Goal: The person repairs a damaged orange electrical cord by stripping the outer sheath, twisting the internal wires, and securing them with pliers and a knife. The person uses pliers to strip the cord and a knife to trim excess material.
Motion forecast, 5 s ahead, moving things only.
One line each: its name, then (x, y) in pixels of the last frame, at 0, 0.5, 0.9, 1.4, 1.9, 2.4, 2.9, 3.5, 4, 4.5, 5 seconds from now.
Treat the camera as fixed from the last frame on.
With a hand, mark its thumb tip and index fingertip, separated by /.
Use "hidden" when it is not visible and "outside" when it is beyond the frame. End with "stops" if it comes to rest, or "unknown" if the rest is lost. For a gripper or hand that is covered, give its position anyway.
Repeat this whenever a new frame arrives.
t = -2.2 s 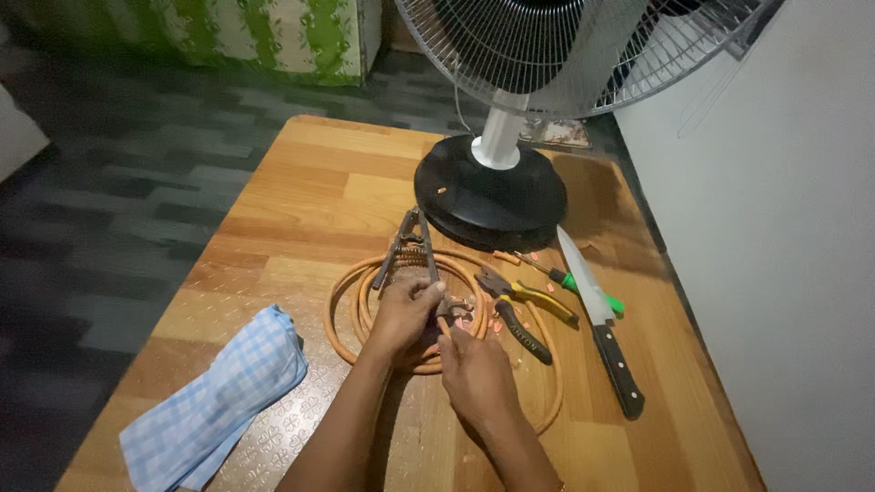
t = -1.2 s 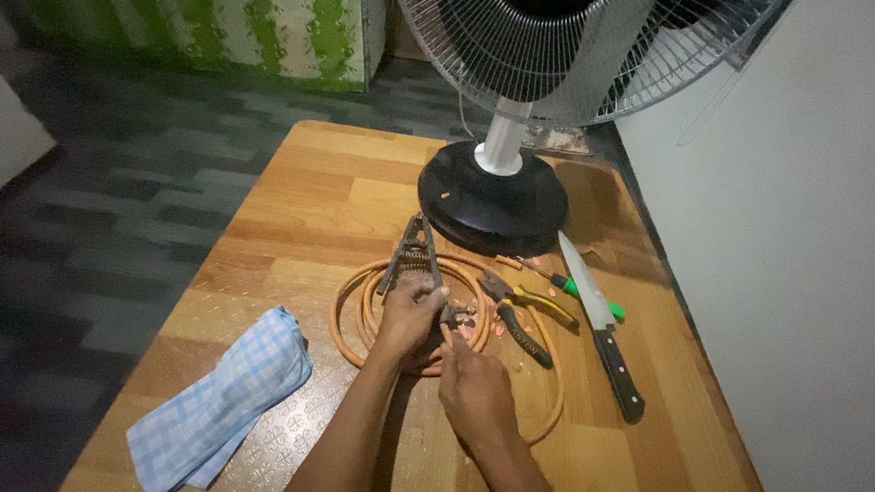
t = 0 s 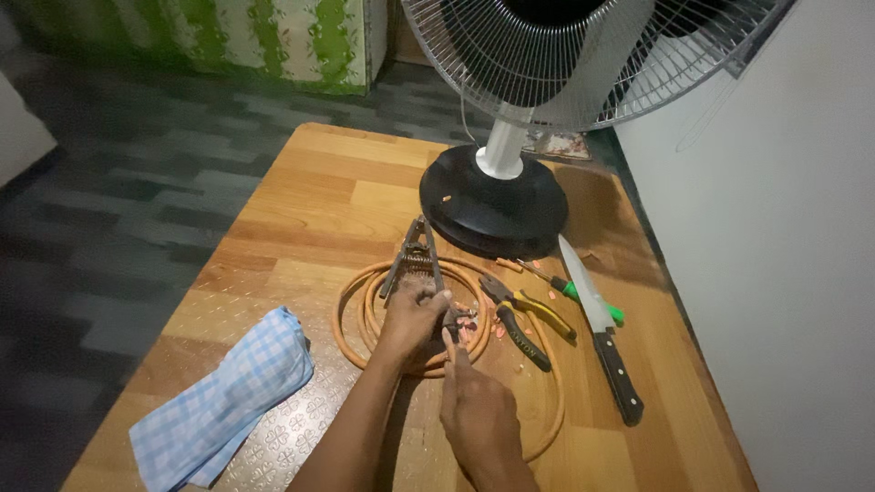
orange electrical cord: (431, 372) (428, 367) (433, 369) (435, 367) (439, 365) (442, 364) (448, 376) (448, 384) stops
metal spring clamp: (420, 264) (414, 257) (415, 257) (416, 258) (418, 258) (417, 261) (412, 263) (388, 248) (383, 241) (388, 248) (385, 265)
left hand: (447, 293)/(445, 301) (442, 287)/(445, 295) (442, 287)/(445, 298) (444, 284)/(446, 300) (446, 287)/(438, 308) (445, 291)/(440, 304) (457, 291)/(451, 307) (431, 270)/(435, 276) (437, 273)/(438, 274) (442, 277)/(443, 278) (435, 291)/(432, 293)
right hand: (450, 372)/(459, 352) (441, 397)/(451, 359) (465, 374)/(476, 346) (466, 369)/(454, 333) (462, 363)/(456, 350) (515, 321)/(494, 320) (515, 309)/(508, 313) (476, 326)/(475, 318) (466, 319)/(467, 311) (471, 326)/(464, 317) (471, 345)/(471, 339)

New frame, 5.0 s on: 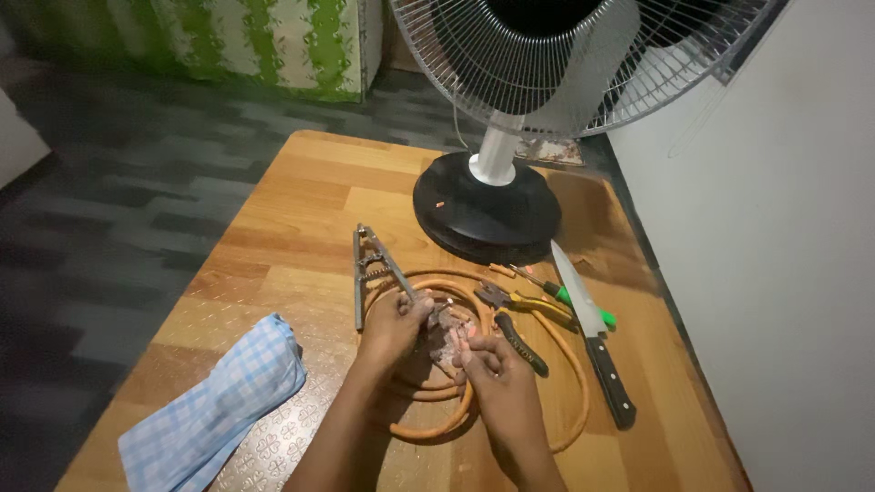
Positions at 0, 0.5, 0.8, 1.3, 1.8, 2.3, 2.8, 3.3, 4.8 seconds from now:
left hand: (430, 298)/(427, 300) (431, 312)/(418, 317) (427, 311)/(409, 310) (454, 314)/(460, 318) (447, 309)/(458, 323) (449, 328)/(453, 324) (450, 320)/(456, 308) (454, 327)/(457, 322) (422, 292)/(426, 301)
right hand: (466, 352)/(465, 346) (475, 346)/(472, 338) (477, 342)/(469, 334) (467, 345)/(461, 338) (466, 355)/(463, 343) (465, 349)/(461, 341) (468, 347)/(459, 327) (468, 338)/(455, 334) (446, 348)/(440, 353)

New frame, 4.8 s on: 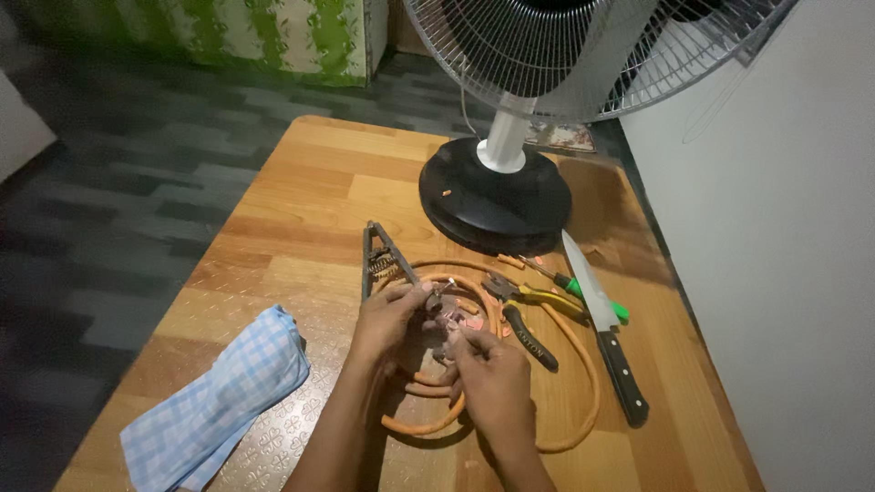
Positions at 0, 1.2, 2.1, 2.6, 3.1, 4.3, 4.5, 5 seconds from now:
right hand: (452, 342)/(445, 347) (436, 330)/(442, 321) (438, 325)/(439, 323) (445, 336)/(437, 357) (442, 322)/(447, 332) (438, 316)/(429, 328) (436, 315)/(434, 336) (442, 331)/(452, 331)

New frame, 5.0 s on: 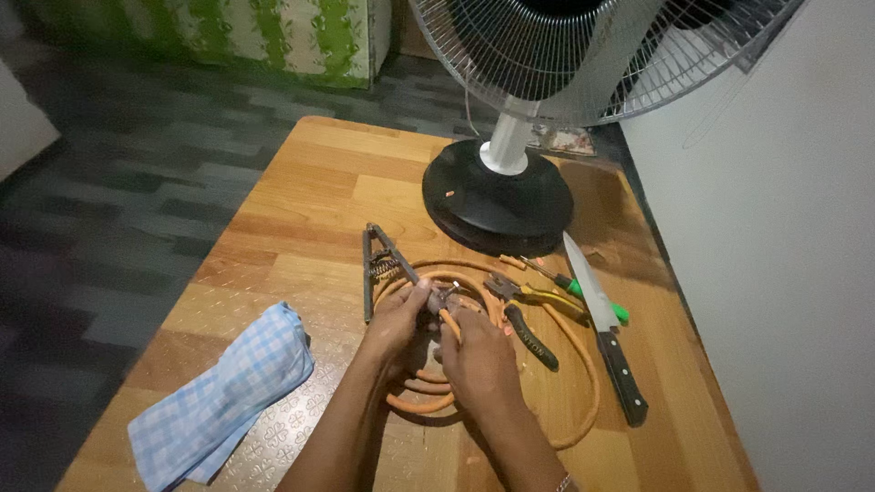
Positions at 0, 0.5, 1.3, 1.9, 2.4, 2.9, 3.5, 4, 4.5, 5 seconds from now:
orange electrical cord: (440, 387) (438, 389) (432, 387) (420, 386) (426, 388) (426, 388) (430, 397) (419, 401) stops
right hand: (447, 329)/(456, 328) (443, 331)/(454, 341) (442, 325)/(443, 340) (439, 325)/(442, 342) (439, 320)/(443, 343) (435, 337)/(440, 344) (442, 333)/(432, 354) (442, 335)/(438, 359) (437, 325)/(440, 343) (435, 322)/(433, 346)

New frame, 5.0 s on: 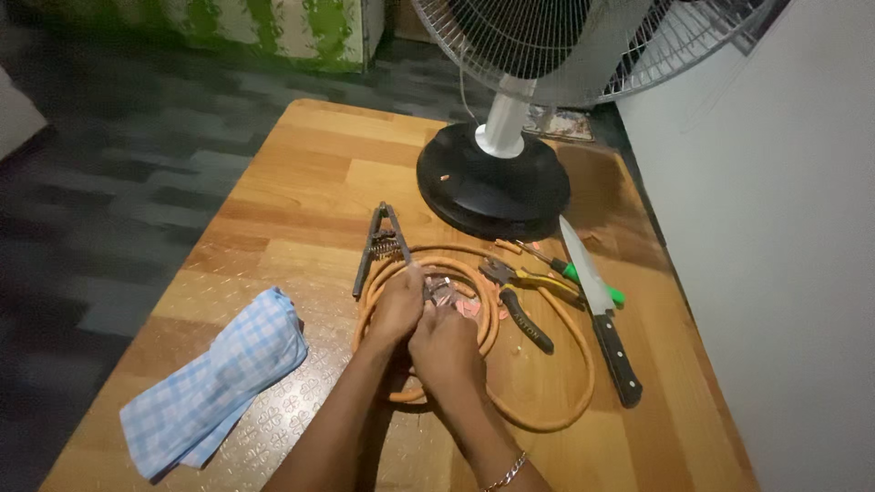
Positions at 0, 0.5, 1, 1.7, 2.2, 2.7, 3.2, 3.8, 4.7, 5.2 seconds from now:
orange electrical cord: (413, 387) (441, 371) (449, 354) stops
green-handled screwdriver: (570, 272) (570, 272) (570, 272) (570, 272) (570, 272) (570, 272) (570, 272) (568, 270) (533, 241) (526, 340)
left hand: (413, 265)/(427, 278) (416, 262)/(426, 300) (419, 258)/(432, 304) (433, 289)/(452, 290) (433, 313)/(429, 270) (441, 315)/(427, 274) (437, 316)/(427, 273) (439, 318)/(428, 274) (431, 320)/(431, 276) (422, 294)/(427, 278)
right hand: (428, 309)/(426, 333) (455, 304)/(461, 337) (465, 294)/(452, 291) (460, 291)/(448, 282) (460, 291)/(448, 285) (460, 291)/(447, 287) (528, 272)/(524, 273) (552, 260)/(555, 261) (521, 238)/(522, 232) (503, 334)/(509, 358)

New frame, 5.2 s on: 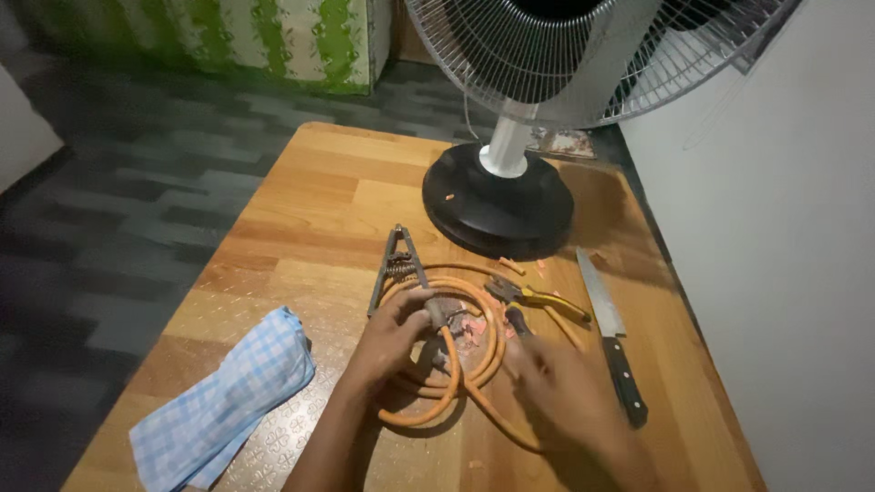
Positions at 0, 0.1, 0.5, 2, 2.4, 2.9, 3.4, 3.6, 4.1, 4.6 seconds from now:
green-handled screwdriver: (533, 361) (522, 403) (487, 398) (474, 381) (473, 379) stops
left hand: (427, 312)/(432, 296) (422, 302)/(429, 302) (431, 292)/(441, 313) (440, 294)/(456, 306) stops
right hand: (510, 354)/(516, 378) (498, 398)/(498, 388) (480, 401)/(468, 373) (467, 383)/(464, 361) (461, 374)/(448, 357) (468, 386)/(467, 362) (464, 386)/(460, 365) (465, 388)/(461, 363) (462, 382)/(456, 362) (465, 377)/(459, 354)

